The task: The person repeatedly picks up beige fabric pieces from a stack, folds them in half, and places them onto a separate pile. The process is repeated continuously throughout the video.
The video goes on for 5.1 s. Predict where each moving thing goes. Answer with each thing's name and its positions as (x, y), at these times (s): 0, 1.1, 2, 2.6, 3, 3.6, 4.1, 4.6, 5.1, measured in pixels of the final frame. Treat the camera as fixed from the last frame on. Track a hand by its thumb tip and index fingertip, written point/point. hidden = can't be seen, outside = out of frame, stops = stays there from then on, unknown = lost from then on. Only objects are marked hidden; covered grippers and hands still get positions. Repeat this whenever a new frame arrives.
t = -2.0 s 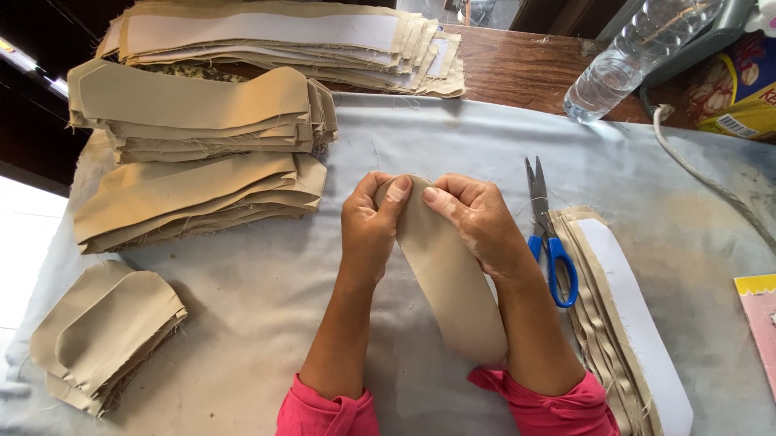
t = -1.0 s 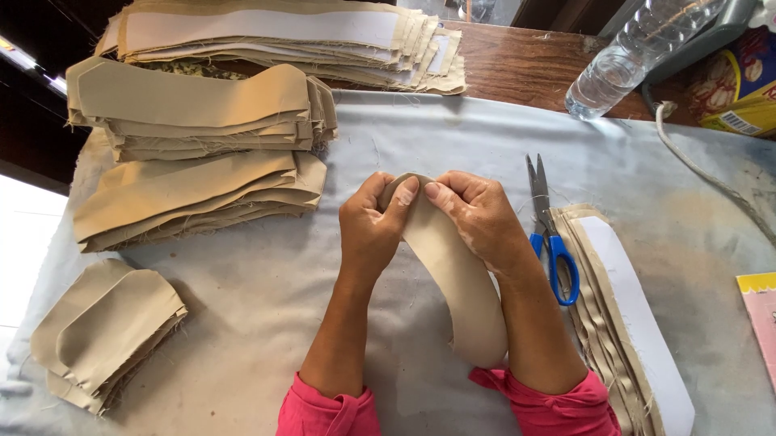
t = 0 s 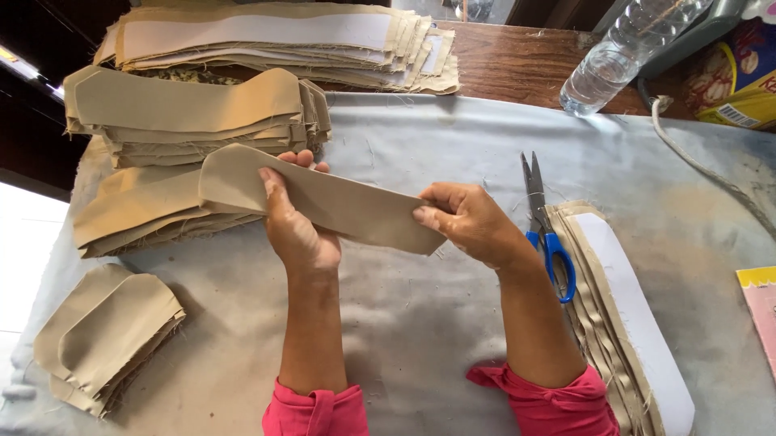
beige fabric collar piece: (321, 201) (310, 196) (311, 192) (273, 197) (257, 198) (294, 184) (313, 151) (163, 166) (190, 177)
left hand: (262, 171)/(291, 158) (230, 185)/(250, 171) (221, 186)/(238, 174) (388, 185)/(369, 161) (401, 182)/(389, 168) (413, 187)/(403, 167) (374, 175)/(351, 152) (222, 183)/(167, 188) (336, 173)/(315, 146)
right hand: (418, 215)/(409, 214) (416, 194)/(400, 177) (428, 183)/(414, 172) (413, 186)/(426, 164) (419, 175)/(411, 177) (431, 177)/(424, 178) (451, 164)/(441, 159) (479, 166)/(479, 141) (581, 209)/(581, 183)

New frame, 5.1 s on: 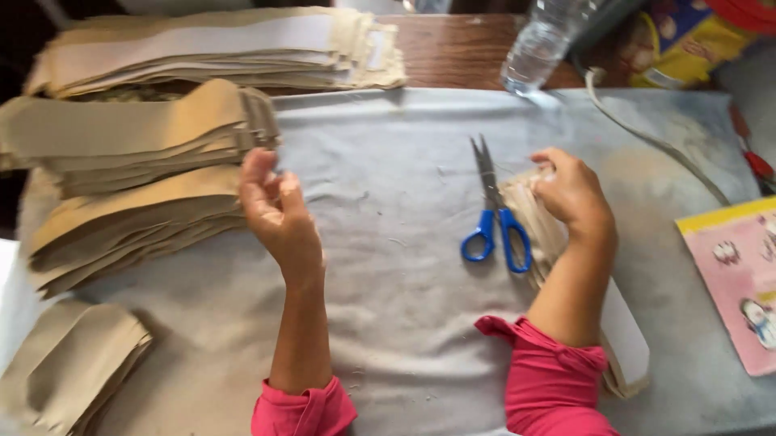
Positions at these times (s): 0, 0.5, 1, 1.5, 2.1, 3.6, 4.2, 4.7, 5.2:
beige collar piece with white interfacing: (604, 297) (481, 229) (461, 228) (398, 191) (395, 196) (381, 259) (375, 278) (368, 273) (397, 247)
beige collar piece with white interfacing: hidden hidden hidden hidden (410, 173) (524, 206) stops
left hand: (288, 178)/(263, 154) (459, 220)/(429, 187) (445, 214)/(440, 214) (320, 180)/(326, 181) (327, 175)/(333, 179) (366, 191)/(371, 173) (365, 180)/(370, 186) (334, 178)/(339, 186) (360, 195)/(346, 195)
right hand: (534, 185)/(532, 159) (460, 174)/(443, 139) (420, 167)/(433, 125) (428, 189)/(424, 183) (427, 180)/(417, 175) (383, 160)/(381, 153) (373, 186)/(367, 179) (361, 199)/(359, 202) (370, 176)/(372, 182)

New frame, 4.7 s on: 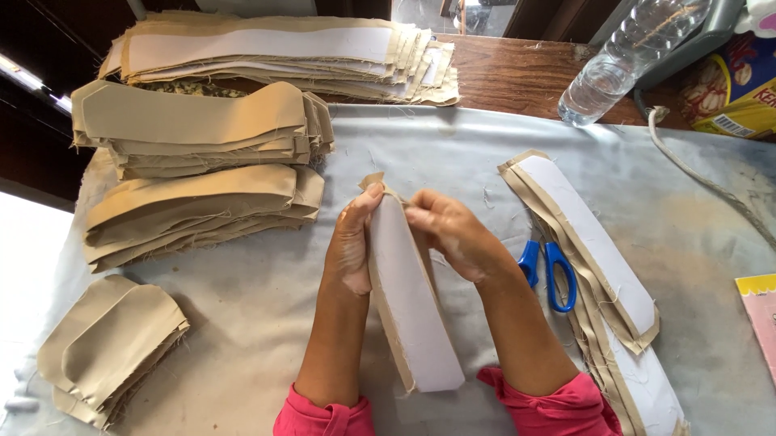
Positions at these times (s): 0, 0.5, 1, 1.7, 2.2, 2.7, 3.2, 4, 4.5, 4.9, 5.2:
beige collar piece with white interfacing: (410, 291) (445, 268) (439, 267) (429, 269) (391, 250) (419, 297) (437, 252) (419, 236) (439, 261) (447, 279) (482, 288)
left hand: (386, 190)/(388, 198) (407, 209)/(393, 207) (372, 192)/(365, 185) (379, 194)/(374, 175) (352, 208)/(349, 194) (400, 204)/(394, 189) (353, 182)/(379, 143) (402, 201)/(376, 148) (422, 195)/(422, 187) (431, 204)/(430, 182) (432, 207)/(447, 225)
right hand: (407, 213)/(405, 216) (425, 194)/(426, 200) (421, 220)/(423, 200) (416, 226)/(413, 224) (427, 273)/(411, 266) (427, 226)/(421, 228) (508, 230)/(474, 221) (415, 240)/(438, 210) (455, 175)/(443, 175) (439, 184)/(435, 203) (465, 178)/(465, 200)

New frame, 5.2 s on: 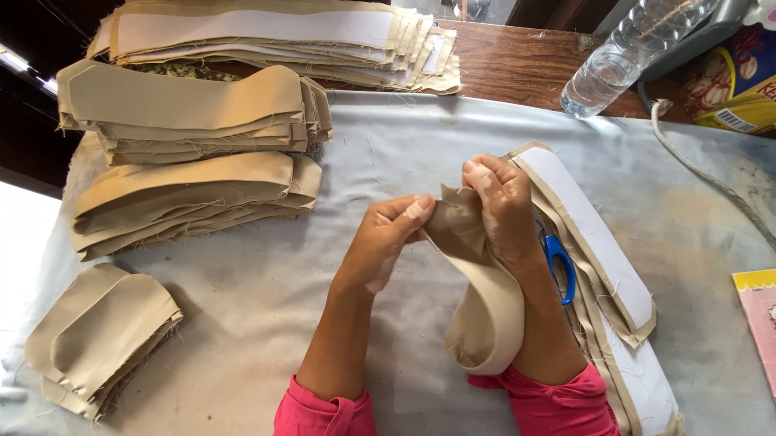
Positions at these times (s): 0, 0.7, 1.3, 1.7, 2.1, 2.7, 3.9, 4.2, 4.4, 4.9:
beige collar piece with white interfacing: (483, 281) (453, 256) (442, 278) (437, 262) (446, 276) (419, 253) (347, 213) (344, 190) (318, 195) (319, 199)
left hand: (433, 198)/(448, 217) (432, 234)/(446, 211) (432, 236)/(439, 226) (424, 186)/(413, 182) (419, 191)/(411, 186) (380, 173)/(358, 150) (221, 172)/(253, 181) (356, 191)/(367, 138) (377, 174)/(354, 158) (380, 176)/(358, 160)
right hand: (466, 169)/(466, 192) (494, 145)/(486, 182) (443, 166)/(445, 197) (432, 184)/(431, 186) (434, 183)/(428, 206) (418, 220)/(407, 232) (445, 205)/(442, 204) (431, 183)/(425, 190) (408, 212)/(406, 179) (417, 187)/(404, 179)

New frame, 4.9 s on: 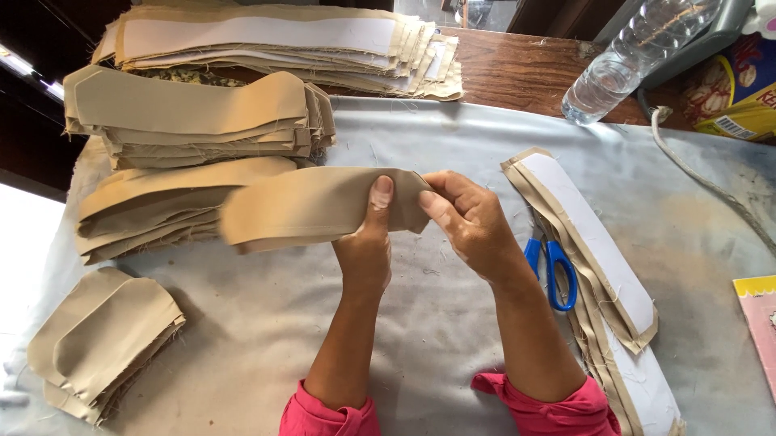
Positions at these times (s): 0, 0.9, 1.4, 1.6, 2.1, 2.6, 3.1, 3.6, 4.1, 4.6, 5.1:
beige collar piece with white interfacing: (325, 207) (336, 182) (345, 206) (330, 219) (311, 191) (207, 190) (203, 193) stops
beige collar piece with white interfacing: (586, 243) (586, 243) (586, 243) (586, 243) (586, 243) (586, 243) (587, 238) (568, 225) (438, 261) (453, 288) (441, 297)
left hand: (384, 184)/(362, 168) (305, 170)/(294, 153) (249, 172)/(239, 146) (226, 184)/(239, 164) (353, 162)/(345, 168) (239, 178)/(140, 209) (318, 177)/(269, 160) (446, 206)/(458, 206) (427, 186)/(420, 173) (449, 199)/(446, 199) (426, 187)/(427, 198)
right hand: (422, 195)/(409, 187) (444, 189)/(434, 180) (466, 191)/(459, 178) (441, 206)/(433, 187) (430, 200)/(419, 175) (476, 182)/(457, 159) (553, 214)/(575, 180) (590, 183)/(585, 169) (432, 229)/(423, 190) (451, 184)/(447, 172) (436, 193)/(431, 188)

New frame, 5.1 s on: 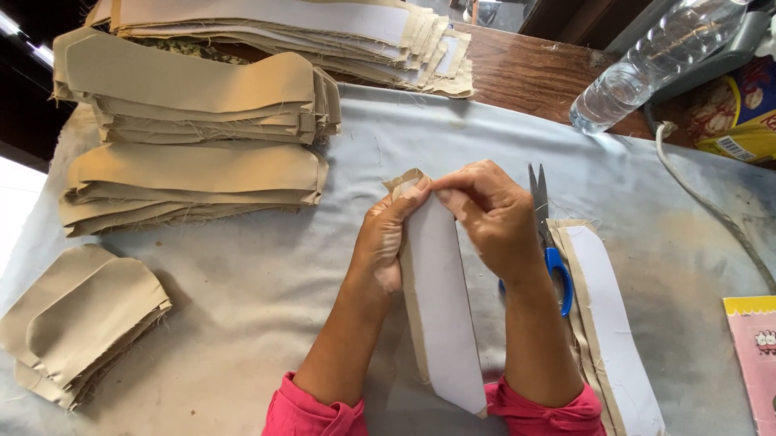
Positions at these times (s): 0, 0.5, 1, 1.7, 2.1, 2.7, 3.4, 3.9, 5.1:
beige collar piece with white interfacing: (439, 294) (425, 286) (440, 268) (444, 260) (396, 181) (409, 205) (441, 255) (456, 270) (429, 263)
left hand: (429, 182)/(429, 193) (410, 192)/(406, 197) (406, 200)/(392, 189) (411, 196)/(377, 151) (386, 191)/(385, 203) (370, 163)/(327, 125) (404, 195)/(412, 159) (433, 187)/(438, 175) (433, 204)/(437, 188)
right hand: (440, 189)/(435, 183) (432, 195)/(429, 207) (423, 204)/(436, 205) (439, 221)/(432, 203) (411, 218)/(437, 141) (438, 218)/(424, 216) (438, 184)/(441, 179) (460, 169)/(458, 174) (453, 186)/(450, 179)

